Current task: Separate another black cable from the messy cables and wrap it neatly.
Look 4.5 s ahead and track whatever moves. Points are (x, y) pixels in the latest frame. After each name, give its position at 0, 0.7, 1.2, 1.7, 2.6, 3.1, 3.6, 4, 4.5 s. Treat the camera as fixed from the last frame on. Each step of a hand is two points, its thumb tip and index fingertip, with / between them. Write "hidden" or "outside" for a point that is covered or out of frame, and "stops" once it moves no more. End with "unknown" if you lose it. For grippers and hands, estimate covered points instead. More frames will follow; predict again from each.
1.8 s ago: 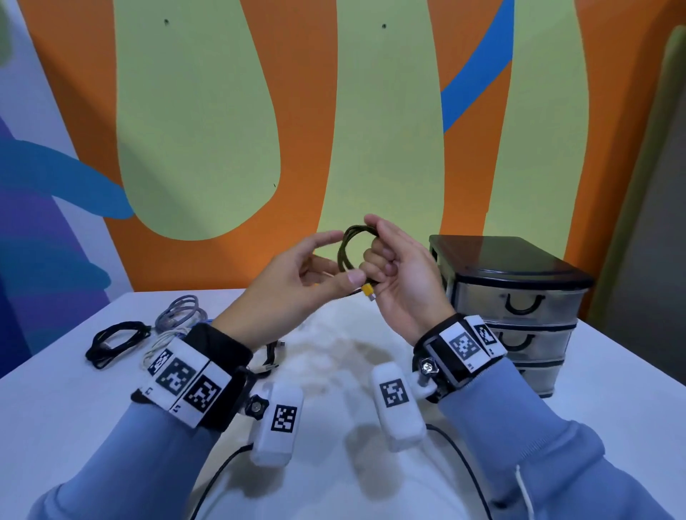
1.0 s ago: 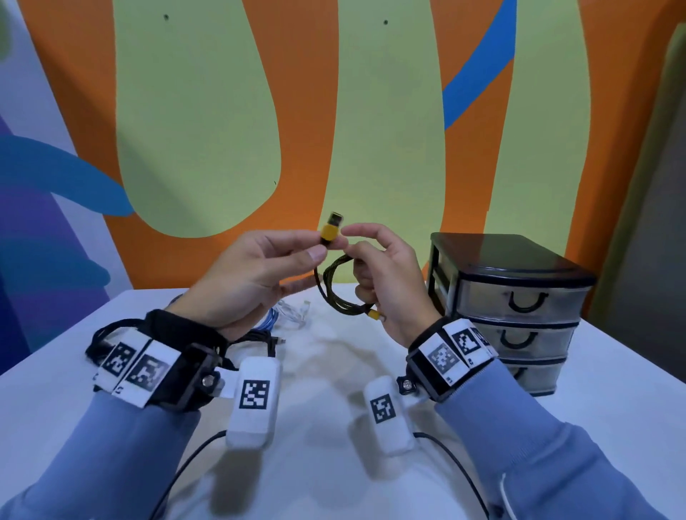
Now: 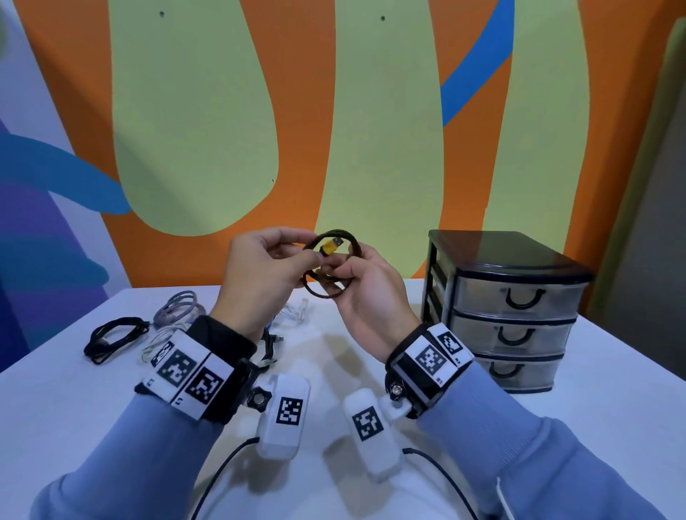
black cable with yellow plugs: (331, 263) (342, 252) (352, 265) (338, 278) (326, 265) (315, 260) (317, 266) (300, 256) (311, 255)
left hand: (319, 257)/(315, 239) (300, 254)/(297, 234) (344, 258)/(338, 244) (335, 278)/(316, 253) (324, 257)/(310, 253) (295, 235)/(300, 239) (298, 230)/(304, 229) (272, 225)/(277, 222) (296, 235)/(277, 217)
right hand: (335, 277)/(335, 243) (367, 223)/(357, 219) (367, 225)/(354, 224) (364, 239)/(350, 241) (335, 240)/(334, 239) (336, 254)/(336, 244) (325, 259)/(323, 242) (324, 262)/(330, 260) (339, 253)/(344, 254)

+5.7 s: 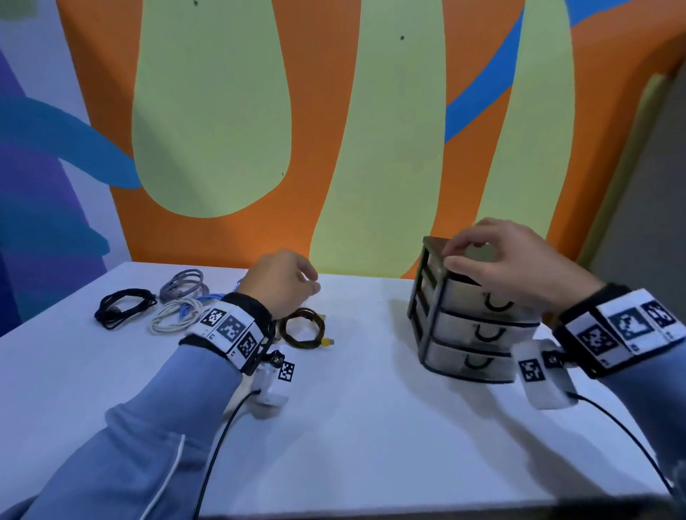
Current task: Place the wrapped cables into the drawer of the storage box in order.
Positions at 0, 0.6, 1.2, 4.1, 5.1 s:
translucent top drawer with black handle: (493, 301) (493, 301) (415, 275) (398, 291) (398, 291)
black storage box frame: (475, 309) (439, 299) (415, 288) (406, 281) (406, 281)
left hand: (318, 281)/(314, 280) (350, 280)/(353, 285) (380, 315)/(403, 272) unknown
right hand: (445, 258)/(444, 258) (415, 261)/(418, 249) (424, 249)/(405, 249) unknown

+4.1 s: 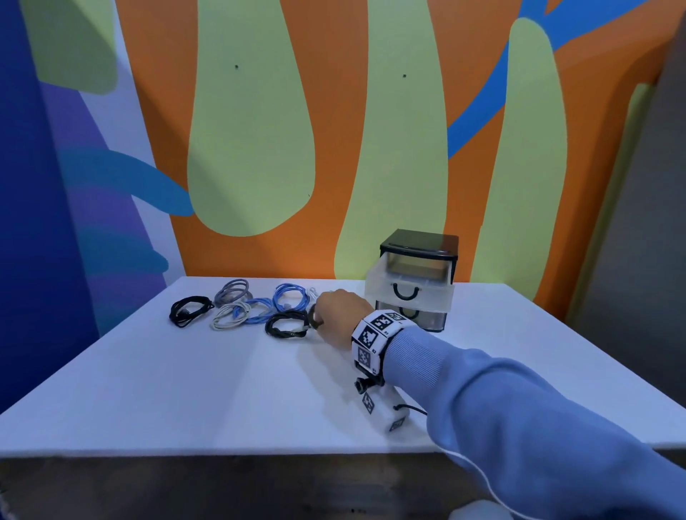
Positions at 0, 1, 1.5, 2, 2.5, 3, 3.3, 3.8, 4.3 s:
thick black coiled cable: (287, 324) (287, 324) (287, 324) hidden hidden hidden (413, 276) stops

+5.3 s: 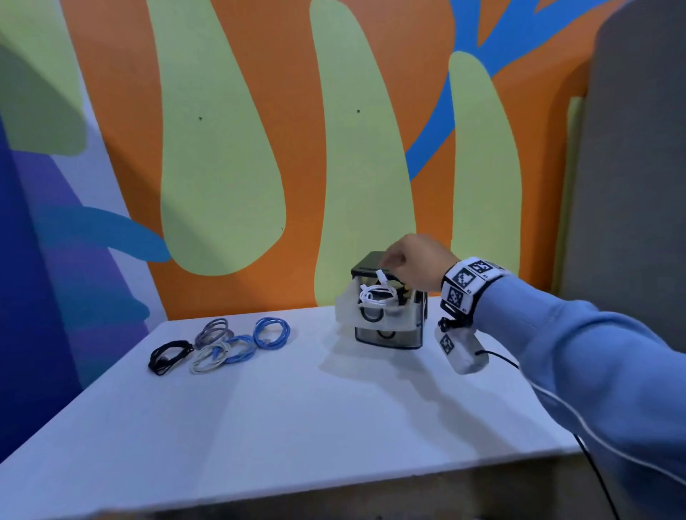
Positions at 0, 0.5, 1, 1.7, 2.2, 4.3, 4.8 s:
translucent top drawer with black handle: (375, 308) (399, 307) (392, 308) (397, 299) (394, 290) (373, 290) (373, 290)

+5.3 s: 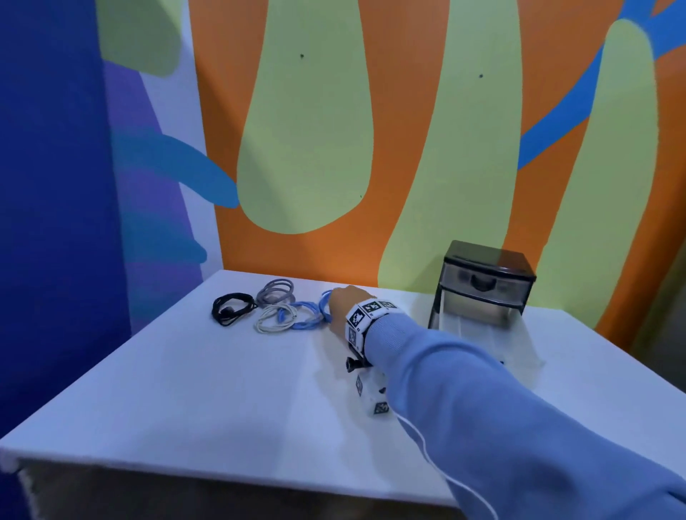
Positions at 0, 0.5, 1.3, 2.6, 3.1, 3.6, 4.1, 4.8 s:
light blue coiled cable: (303, 314) (303, 314) (303, 314) hidden hidden hidden (495, 347) (495, 347)

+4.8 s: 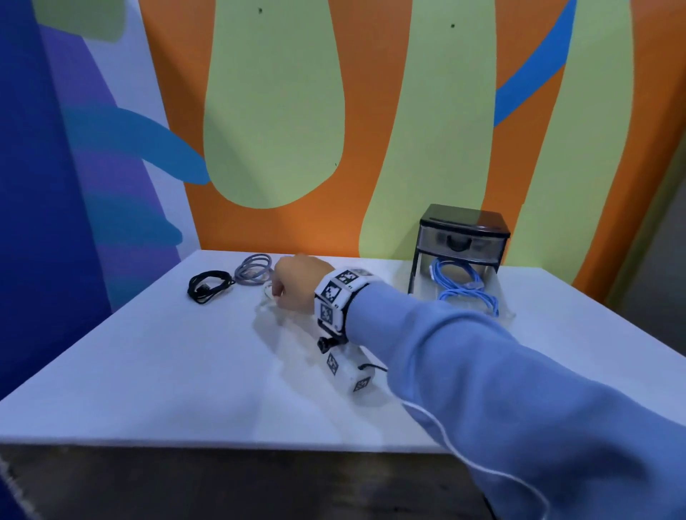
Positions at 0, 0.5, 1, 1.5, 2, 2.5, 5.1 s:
translucent middle drawer with black handle: (461, 295) (461, 295) (461, 295) (471, 323) (457, 318) (448, 293) (442, 282)

